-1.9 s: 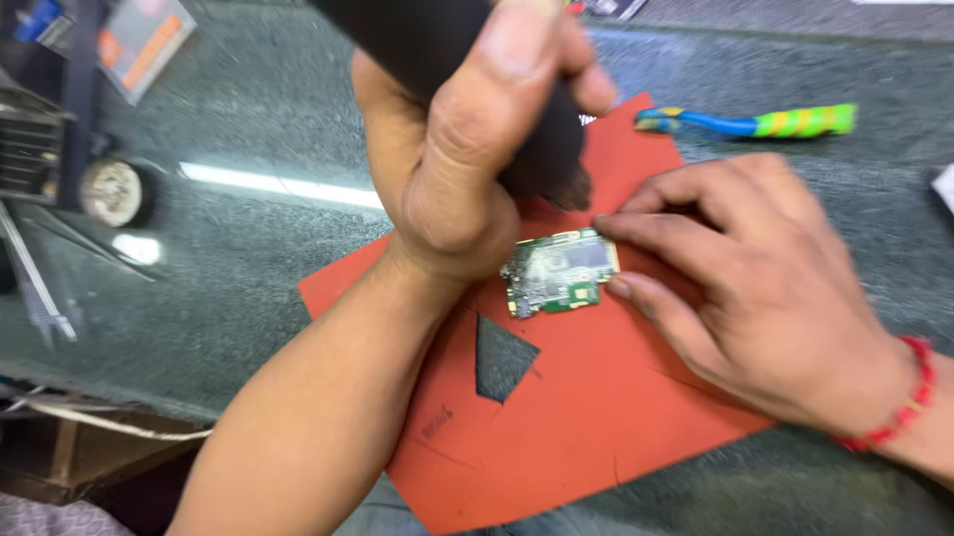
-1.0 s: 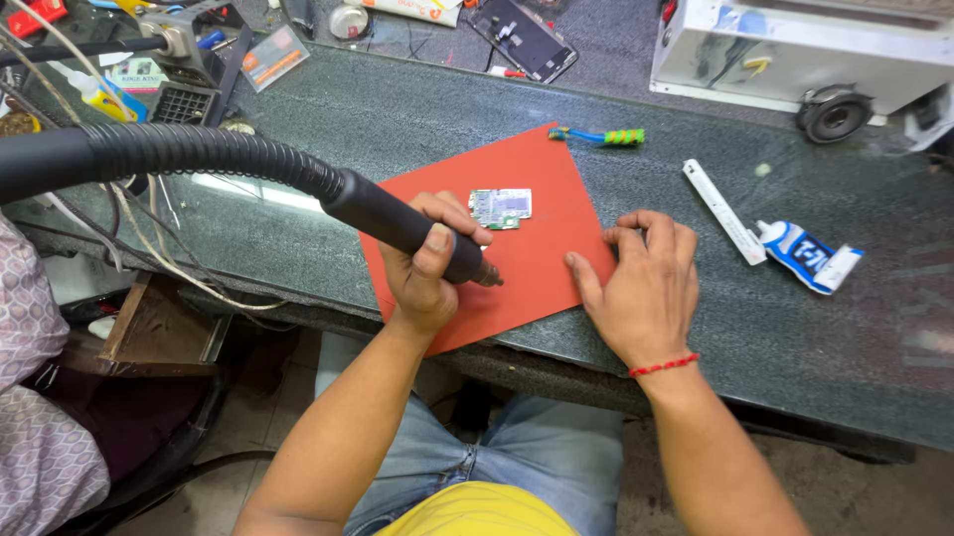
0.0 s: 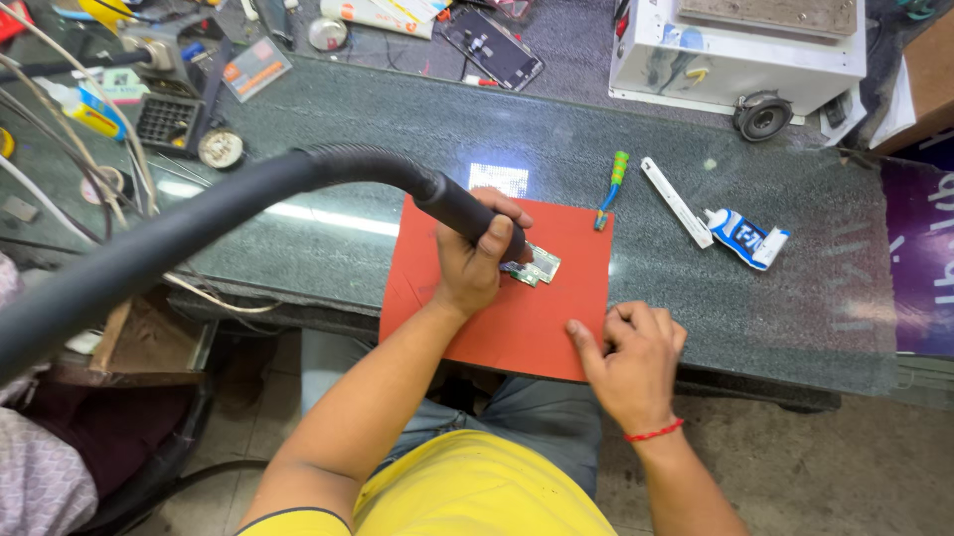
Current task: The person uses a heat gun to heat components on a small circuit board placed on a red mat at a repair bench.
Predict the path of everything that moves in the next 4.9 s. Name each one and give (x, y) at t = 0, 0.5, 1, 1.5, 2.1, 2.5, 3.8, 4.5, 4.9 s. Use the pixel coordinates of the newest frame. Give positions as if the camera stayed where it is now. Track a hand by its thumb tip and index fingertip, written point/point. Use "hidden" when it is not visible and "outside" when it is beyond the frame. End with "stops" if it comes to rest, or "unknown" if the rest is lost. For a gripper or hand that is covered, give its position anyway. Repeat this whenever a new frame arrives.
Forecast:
black heat gun with hose: (468, 217) (473, 238) (478, 233) (474, 231) (469, 227) (477, 222) (465, 211) (448, 202) (471, 197)
blue and green toothbrush: (613, 189) (623, 190) (623, 190) (623, 190) (623, 190) (643, 216) (624, 198) stops
left hand: (506, 221)/(516, 220) (500, 245)/(517, 225) (504, 236)/(517, 226) (496, 231)/(514, 225) (494, 223)/(514, 220) (494, 221)/(514, 218) (478, 208)/(506, 219) (467, 203)/(495, 212) (496, 198)/(513, 204)
right hand: (571, 330)/(601, 346) (557, 281)/(582, 242) (567, 280)/(569, 250) (564, 295)/(570, 266) (565, 293)/(571, 263) (570, 283)/(574, 255) (493, 425)/(485, 396) (547, 441)/(530, 426) (548, 266)/(544, 240)

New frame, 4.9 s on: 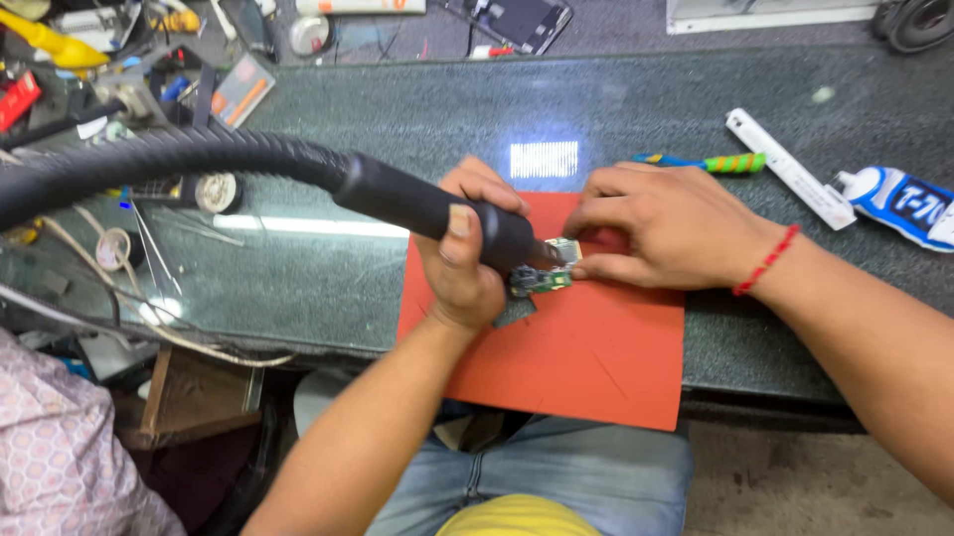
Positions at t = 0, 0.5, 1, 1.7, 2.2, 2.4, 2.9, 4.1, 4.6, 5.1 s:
black heat gun with hose: (435, 213) (406, 126) (419, 138) (437, 162) (434, 159) (436, 158) (439, 155) (420, 117) (384, 131) (418, 139)
small green circuit board: (546, 265) (516, 251) (520, 257) (525, 254) (525, 255) (526, 253) (521, 255) (509, 252) stops
left hand: (466, 212)/(508, 205) (438, 139)/(482, 153) (446, 154)/(498, 173) (467, 176)/(511, 182) (463, 173)/(509, 189) (466, 171)/(510, 182) (475, 180)/(509, 186) (451, 144)/(491, 158) (431, 151)/(485, 157) (459, 171)/(493, 169)
right hand: (583, 275)/(574, 236) (560, 260)/(562, 217) (553, 259)/(555, 220) (555, 259)/(557, 218) (555, 259)/(557, 221) (556, 260)/(558, 219) (557, 266)/(550, 219) (534, 257)/(538, 206) (543, 251)/(529, 207) (537, 244)/(532, 207)

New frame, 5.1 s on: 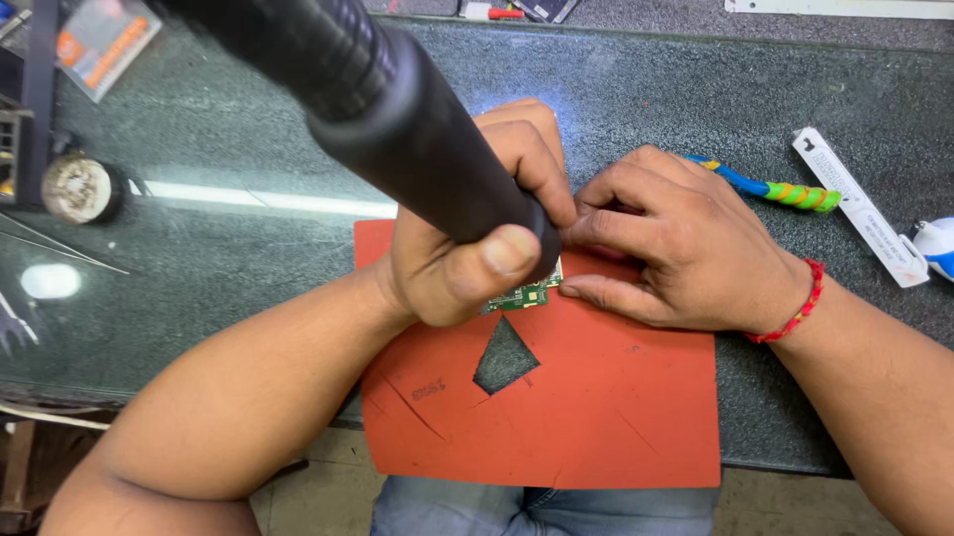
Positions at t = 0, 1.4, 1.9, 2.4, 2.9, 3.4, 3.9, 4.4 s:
black heat gun with hose: (444, 168) (464, 108) (434, 142) (452, 146) (448, 152) (452, 158) (444, 161) (471, 217)
left hand: (530, 242)/(551, 213) (521, 164)/(530, 183) (508, 208)/(554, 213) (528, 199)/(553, 196) (542, 203)/(554, 197) (552, 222)/(566, 211) (544, 215)/(560, 207) (581, 263)/(576, 229)
right hand: (570, 288)/(567, 241) (576, 289)/(564, 237) (582, 297)/(580, 241) (583, 304)/(580, 250) (583, 307)/(580, 253) stops

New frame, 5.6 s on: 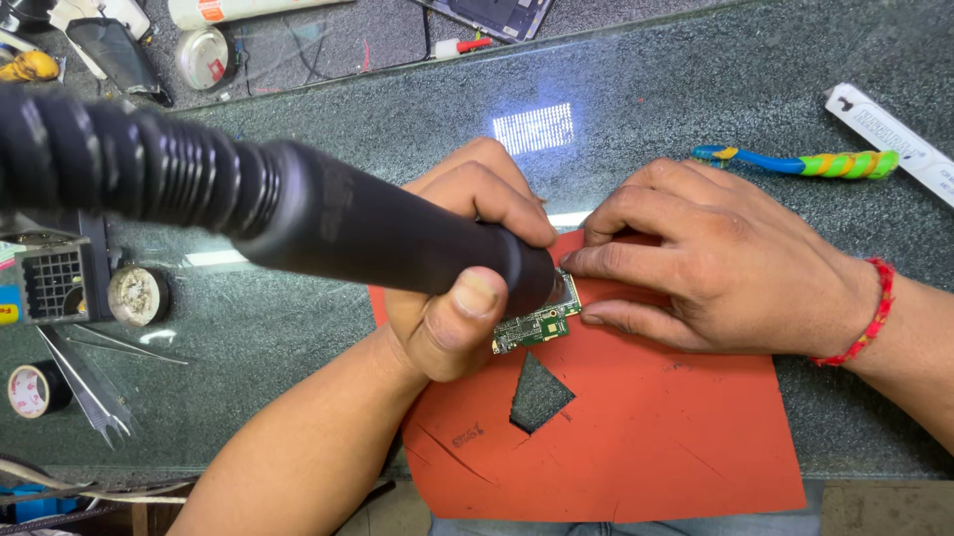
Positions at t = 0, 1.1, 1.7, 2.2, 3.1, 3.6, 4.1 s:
black heat gun with hose: (405, 241) (391, 242) (398, 227) (392, 239) (423, 219) (508, 256) (542, 236)
small green circuit board: (535, 314) (535, 316) (536, 316) (536, 316) (519, 306) (508, 302) (508, 292)
left hand: (504, 296)/(539, 242) (486, 298)/(531, 245) (493, 284)/(536, 243) (495, 288)/(536, 240) (460, 246)/(513, 231) (473, 201)/(511, 222) (525, 191)/(543, 238)
right hand: (596, 322)/(580, 269) (595, 323)/(582, 273) (597, 323)/(581, 270) (596, 322)/(584, 272) (577, 309)/(562, 261) (562, 304)/(562, 245) (563, 288)/(563, 247)

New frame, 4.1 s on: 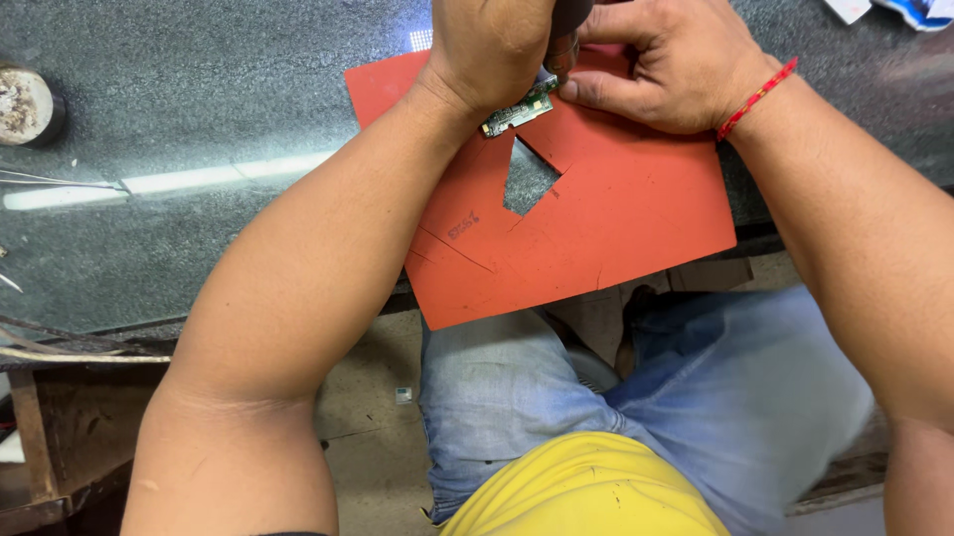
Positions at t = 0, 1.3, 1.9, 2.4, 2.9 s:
black heat gun with hose: (568, 21) outside outside outside outside
left hand: outside/(567, 27) outside outside outside outside
right hand: (573, 92)/(571, 56) (577, 97)/(572, 58) (579, 100)/(558, 53) (571, 84)/(566, 29) (573, 80)/(568, 34)

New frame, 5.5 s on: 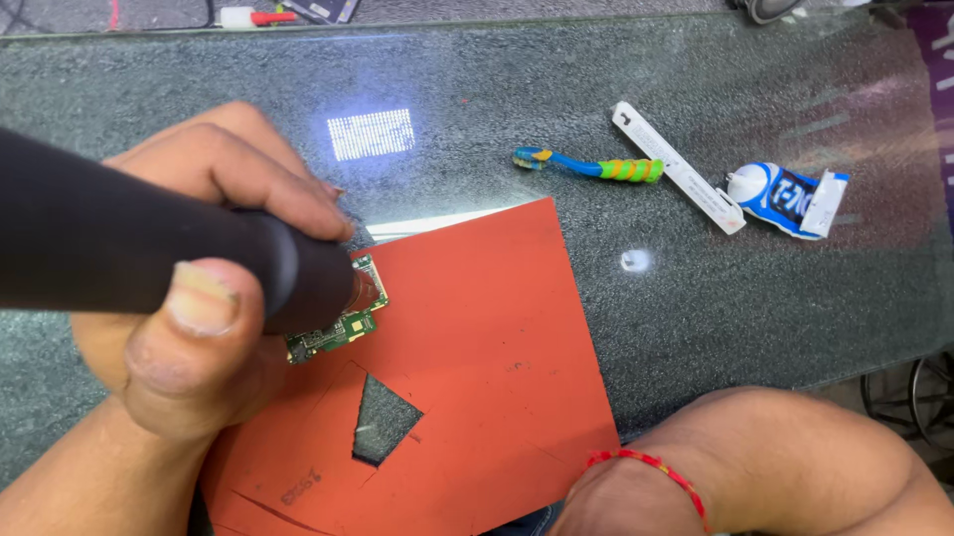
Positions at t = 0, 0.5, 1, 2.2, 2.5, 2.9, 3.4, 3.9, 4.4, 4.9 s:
black heat gun with hose: (142, 246) (141, 246) (96, 146) (188, 152) (228, 165) (221, 157) (208, 166) (199, 163) (215, 157) (177, 140)
small green circuit board: (338, 316) (338, 316) (290, 338) (305, 344) (299, 352) (300, 339) (298, 347) stops
left hand: (224, 291)/(318, 242) (210, 269)/(309, 232) (204, 209)/(249, 217) (269, 182)/(305, 232) (302, 195)/(321, 234) (297, 185)/(325, 224) (281, 186)/(315, 242) (258, 185)/(299, 238) (273, 180)/(304, 240) (253, 166)/(286, 225)

